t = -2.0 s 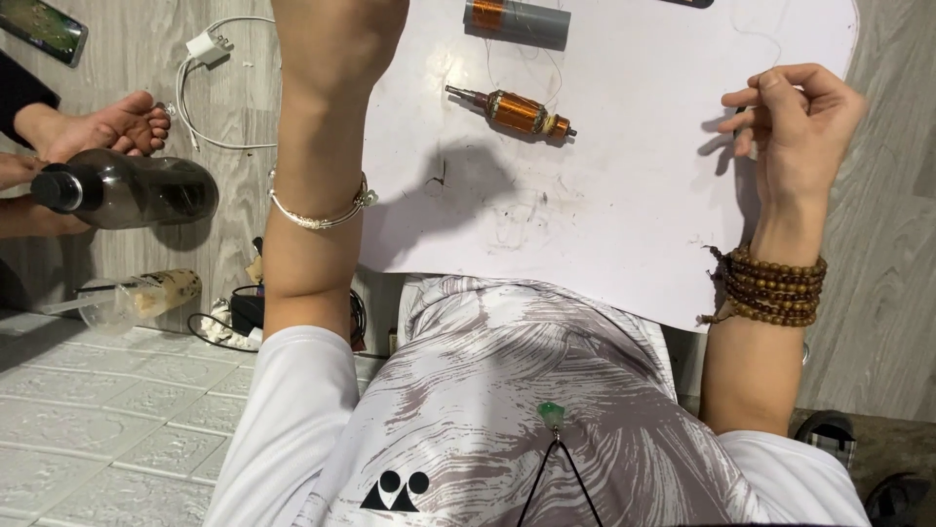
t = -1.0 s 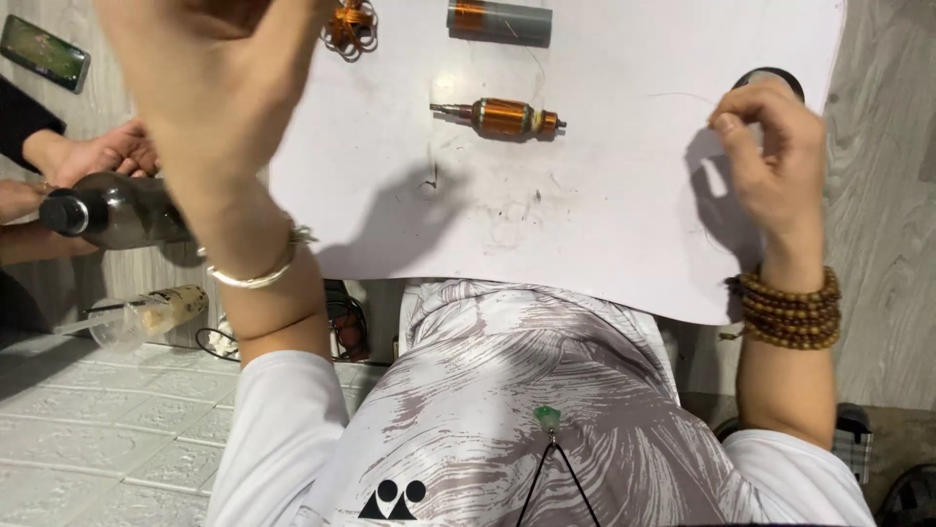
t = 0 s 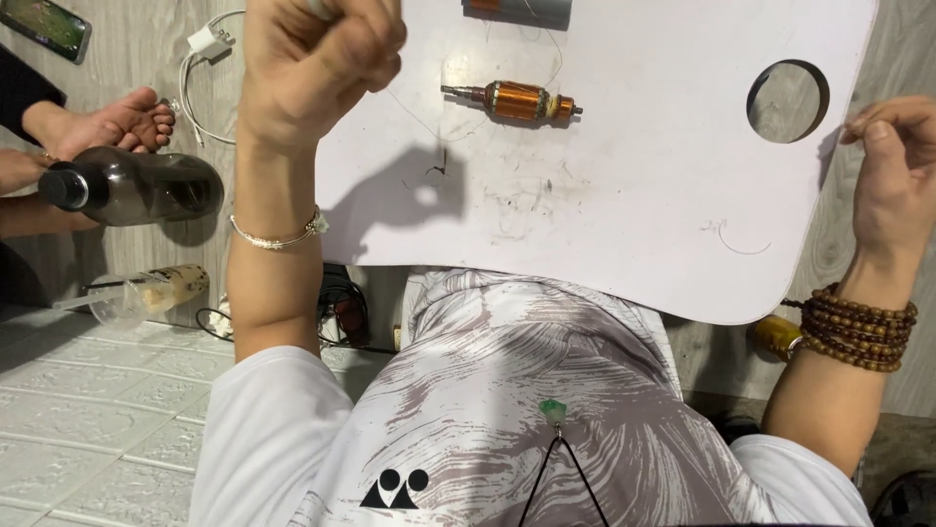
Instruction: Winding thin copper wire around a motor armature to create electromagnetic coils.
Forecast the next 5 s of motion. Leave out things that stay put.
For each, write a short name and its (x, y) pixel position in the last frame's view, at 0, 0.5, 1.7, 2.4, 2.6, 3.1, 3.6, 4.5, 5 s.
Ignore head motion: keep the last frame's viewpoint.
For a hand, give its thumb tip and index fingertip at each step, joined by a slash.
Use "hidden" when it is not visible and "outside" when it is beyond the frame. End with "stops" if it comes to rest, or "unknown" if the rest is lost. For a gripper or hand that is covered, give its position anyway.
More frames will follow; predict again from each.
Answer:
thin copper wire strand: (629, 100) (619, 89) hidden (581, 155) (595, 174) (568, 199) (605, 119) (592, 116) (590, 116)
left hand: (374, 44)/(379, 59) (578, 124)/(561, 116) (507, 141)/(492, 149) (516, 172)/(489, 167) (586, 182)/(584, 161) (526, 202)/(521, 193) (484, 119)/(495, 89) (501, 122)/(507, 85) (501, 122)/(508, 87)
right hand: (872, 120)/(870, 121) (667, 157)/(670, 116) (772, 137)/(752, 136) (617, 162)/(617, 159) (596, 178)/(598, 174) (604, 199)/(604, 202) (634, 123)/(633, 122) (610, 120)/(608, 114) (606, 117)/(604, 112)

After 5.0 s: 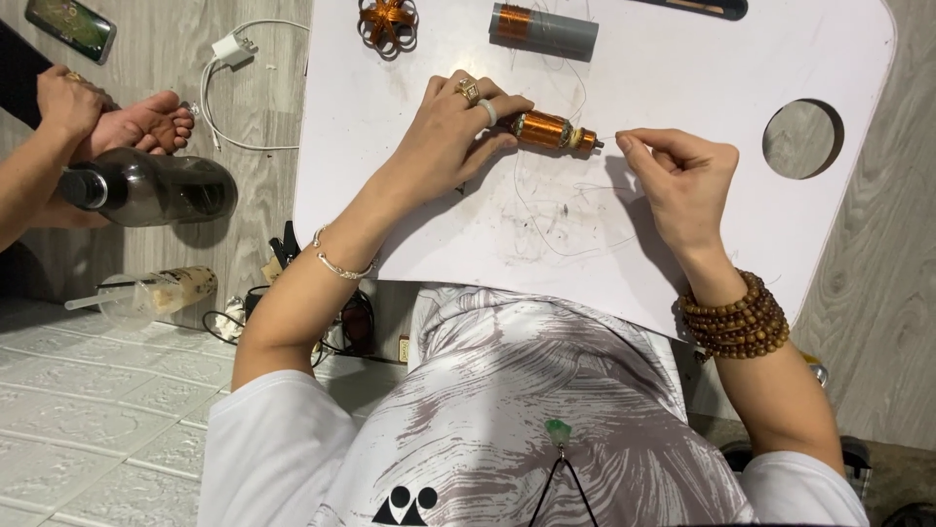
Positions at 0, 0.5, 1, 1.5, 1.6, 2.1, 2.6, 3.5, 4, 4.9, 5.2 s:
copper-wound motor armature: (541, 130) (545, 135) (551, 144) (553, 142) stops
thin copper wire strand: (608, 138) (603, 153) (560, 255) hidden hidden hidden (560, 270) (564, 274) (630, 163) (649, 172) (628, 158)
left hand: (519, 140)/(529, 106) (522, 147)/(531, 113) (527, 152)/(539, 118) (531, 152)/(538, 119) (528, 152)/(535, 119) (529, 153)/(539, 122) (528, 153)/(523, 142) (510, 146)/(509, 139) (446, 156)/(440, 152) (357, 122)/(351, 100) (573, 238)/(580, 218)
right hand: (624, 140)/(622, 134) (610, 150)/(608, 147) (595, 161)/(594, 153) (587, 151)/(588, 136) (597, 156)/(601, 143) (588, 162)/(584, 146) (590, 167)/(588, 158) (594, 158)/(598, 150) (651, 155)/(654, 153) (686, 199)/(674, 175) (643, 201)/(632, 186)

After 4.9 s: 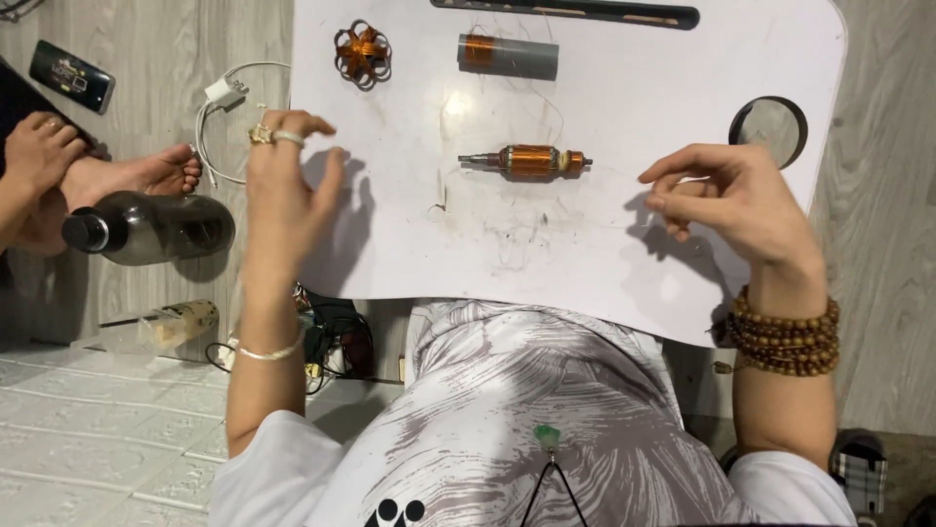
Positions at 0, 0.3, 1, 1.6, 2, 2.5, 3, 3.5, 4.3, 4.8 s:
thin copper wire strand: (622, 177) (598, 166) (585, 214) (593, 156) (577, 165) (564, 187) (433, 187) (418, 193) (361, 194) (475, 247)
left hand: (337, 152)/(330, 132) (550, 246)/(553, 226) (569, 234)/(563, 225) (470, 228)/(475, 220) (422, 224)/(443, 208) (419, 213)/(444, 203) (302, 192)/(369, 190) (272, 190)/(338, 193) (97, 225)/(151, 210) unknown
right hand: (659, 201)/(645, 179) (616, 206)/(604, 192) (601, 201)/(597, 182) (634, 158)/(627, 149) (628, 166)/(621, 162) (632, 167)/(628, 162) (637, 162)/(638, 148) (659, 176)/(649, 175) (640, 172)/(632, 195) (581, 208)/(574, 199)

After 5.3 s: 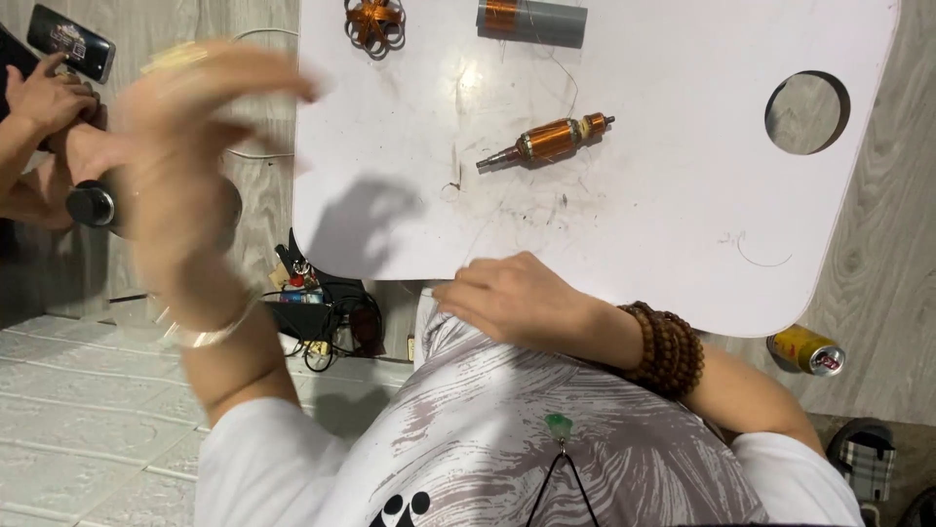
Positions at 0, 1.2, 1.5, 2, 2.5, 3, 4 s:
copper-wound motor armature: (548, 142) (477, 14) (464, 4) (486, 20) (496, 24) (509, 43) (527, 65)
thin copper wire strand: (480, 234) (583, 156) (570, 135) (544, 91) (539, 100) (536, 117) (553, 143)
left hand: (252, 125)/(301, 93) (469, 11)/outside (470, 16)/outside (502, 56)/outside (513, 52)/outside (516, 58)/outside (545, 116)/outside
right hand: (448, 304)/(435, 284) (628, 271)/(622, 269) (716, 265)/(673, 217) (537, 118)/(538, 85) (559, 100)/(548, 113) (532, 133)/(564, 160) (550, 164)/(582, 192)

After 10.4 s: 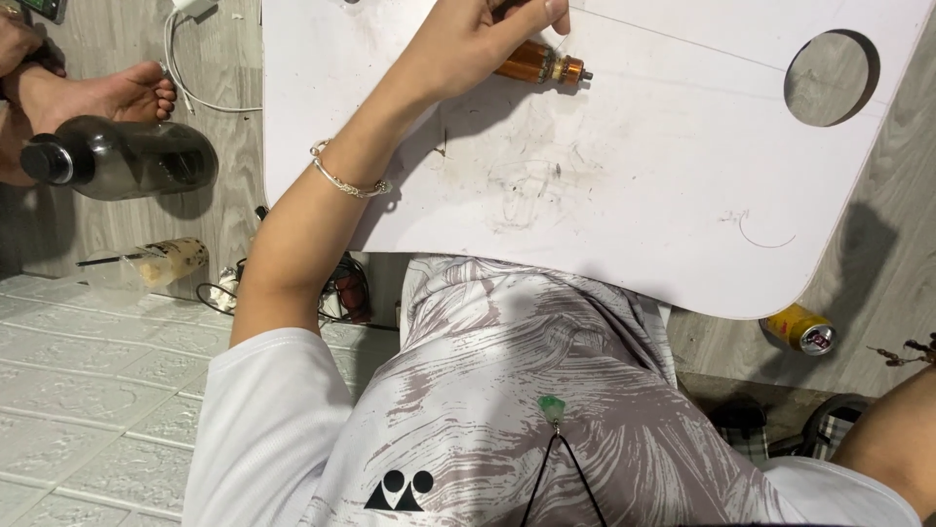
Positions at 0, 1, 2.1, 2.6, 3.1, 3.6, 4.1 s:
thin copper wire strand: (702, 47) (681, 98) (748, 45) (727, 157) (662, 158) (601, 217) (635, 158)
left hand: (559, 8)/(562, 35) (632, 32)/(625, 48) (732, 21)/(719, 18) (605, 188)/(597, 177) (633, 197)/(647, 89) (571, 213)/(584, 200) (527, 112)/(517, 112)

